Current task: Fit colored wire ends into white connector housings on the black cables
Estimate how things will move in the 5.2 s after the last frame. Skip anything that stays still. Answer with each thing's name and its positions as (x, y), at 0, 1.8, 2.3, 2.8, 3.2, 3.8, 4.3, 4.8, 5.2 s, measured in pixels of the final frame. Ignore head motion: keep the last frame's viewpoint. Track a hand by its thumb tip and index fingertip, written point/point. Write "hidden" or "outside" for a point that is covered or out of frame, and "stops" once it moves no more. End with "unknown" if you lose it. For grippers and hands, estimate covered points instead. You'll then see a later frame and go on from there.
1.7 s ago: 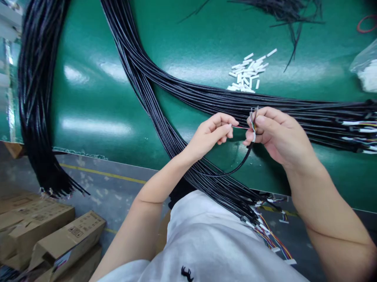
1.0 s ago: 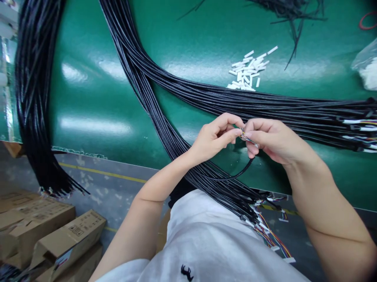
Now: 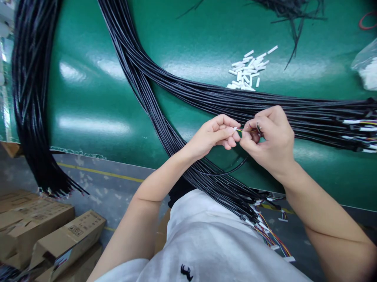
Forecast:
black cable with colored wire ends: (242, 163) hidden hidden (242, 172) (244, 157) (245, 156) (244, 155) (245, 157) (246, 159)

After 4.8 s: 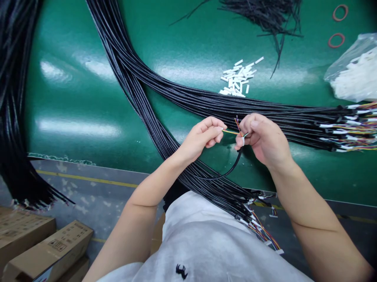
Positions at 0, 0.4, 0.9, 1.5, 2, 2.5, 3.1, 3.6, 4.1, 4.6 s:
white connector housing: hidden hidden (222, 128) (227, 130) (227, 133) (227, 130) (225, 133) (223, 132) (226, 133) (232, 130)
left hand: (228, 127)/(224, 129) (230, 129)/(226, 131) (228, 125)/(224, 127) (236, 138)/(237, 126) (244, 143)/(235, 129) (239, 136)/(228, 126) (243, 147)/(229, 129) (243, 142)/(229, 128) (242, 145)/(231, 129) (239, 142)/(231, 133)
right hand: (243, 121)/(249, 131) (235, 128)/(236, 130) (240, 127)/(246, 129) (233, 133)/(238, 136) (233, 136)/(238, 138) (233, 137)/(241, 137) (228, 143)/(229, 131) (235, 128)/(235, 125) (225, 132)/(228, 132) (231, 130)/(236, 130)

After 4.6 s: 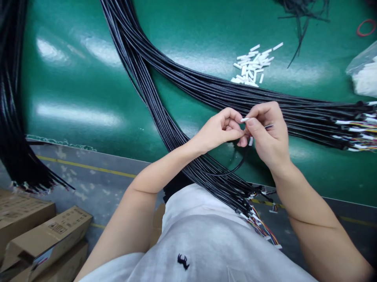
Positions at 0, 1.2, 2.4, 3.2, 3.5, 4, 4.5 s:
white connector housing: (244, 120) (238, 118) (253, 116) (246, 118) (243, 120) (253, 116) (248, 114)
left hand: (250, 133)/(241, 124) (249, 127)/(236, 129) (254, 127)/(238, 128) (255, 125)/(240, 124) (255, 130)/(236, 125) (246, 133)/(240, 131) (249, 117)/(244, 117)
right hand: (244, 119)/(248, 120) (243, 121)/(246, 122) (248, 116)/(253, 117) (244, 123)/(249, 116) (239, 125)/(243, 117) (245, 120)/(252, 120) (266, 111)/(260, 103)

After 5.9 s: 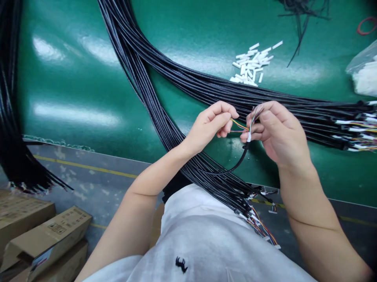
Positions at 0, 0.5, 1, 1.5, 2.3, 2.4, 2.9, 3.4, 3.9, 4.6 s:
black cable with colored wire ends: (244, 155) (241, 158) (240, 152) (243, 155) (244, 155) (244, 155) (244, 158) (239, 164) stops
left hand: (237, 111)/(234, 117) (237, 113)/(235, 117) (231, 104)/(228, 111) (239, 108)/(234, 115) (242, 113)/(232, 116) (241, 112)/(231, 116) (244, 115)/(234, 119) (245, 119)/(245, 118) (246, 122)/(244, 120) (248, 126)/(237, 123)
right hand: (254, 113)/(255, 115) (237, 127)/(253, 121) (248, 115)/(253, 123) (243, 122)/(248, 124) (249, 116)/(254, 122) (251, 115)/(256, 122) (239, 125)/(245, 121) (248, 127)/(249, 132) (249, 128)/(249, 133) (246, 128)/(246, 133)

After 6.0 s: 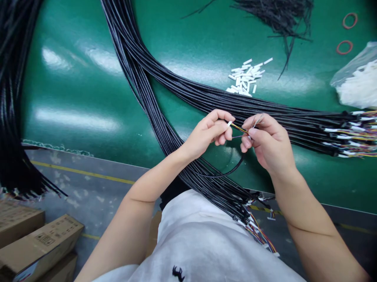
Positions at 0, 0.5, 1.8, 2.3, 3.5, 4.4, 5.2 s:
black cable with colored wire ends: (240, 162) (238, 162) (237, 169) (236, 168) (237, 166) (237, 163) (240, 162)
white connector housing: (229, 124) (227, 124) (234, 127) (235, 131) (232, 123) (231, 119) (235, 121)
left hand: (235, 122)/(231, 120) (230, 122)/(230, 118) (241, 128)/(237, 125) (240, 129)/(236, 128) (236, 121)/(235, 118) (241, 127)/(226, 116) (239, 133)/(238, 118)
right hand: (244, 133)/(246, 128) (244, 130)/(242, 126) (239, 136)/(239, 138) (241, 133)/(241, 138) (238, 136)/(236, 137) (240, 136)/(237, 130) (239, 135)/(242, 136)

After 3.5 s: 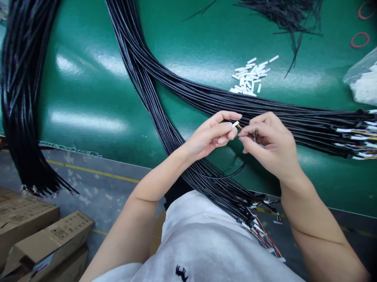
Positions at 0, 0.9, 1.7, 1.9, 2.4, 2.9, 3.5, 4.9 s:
white connector housing: (235, 124) (234, 120) (238, 122) (240, 123) (243, 125) (240, 130) (241, 131) (237, 125)
left hand: (240, 122)/(239, 118) (245, 128)/(229, 117) (243, 134)/(242, 119) (250, 151)/(249, 124) (246, 134)/(239, 129) (245, 129)/(247, 127) (246, 133)/(246, 128) (241, 128)/(237, 120)
right hand: (242, 137)/(239, 138) (244, 137)/(241, 131) (243, 137)/(246, 138) (247, 133)/(248, 135) (244, 134)/(244, 138) (247, 136)/(246, 140) (251, 134)/(247, 139) (242, 135)/(237, 137)

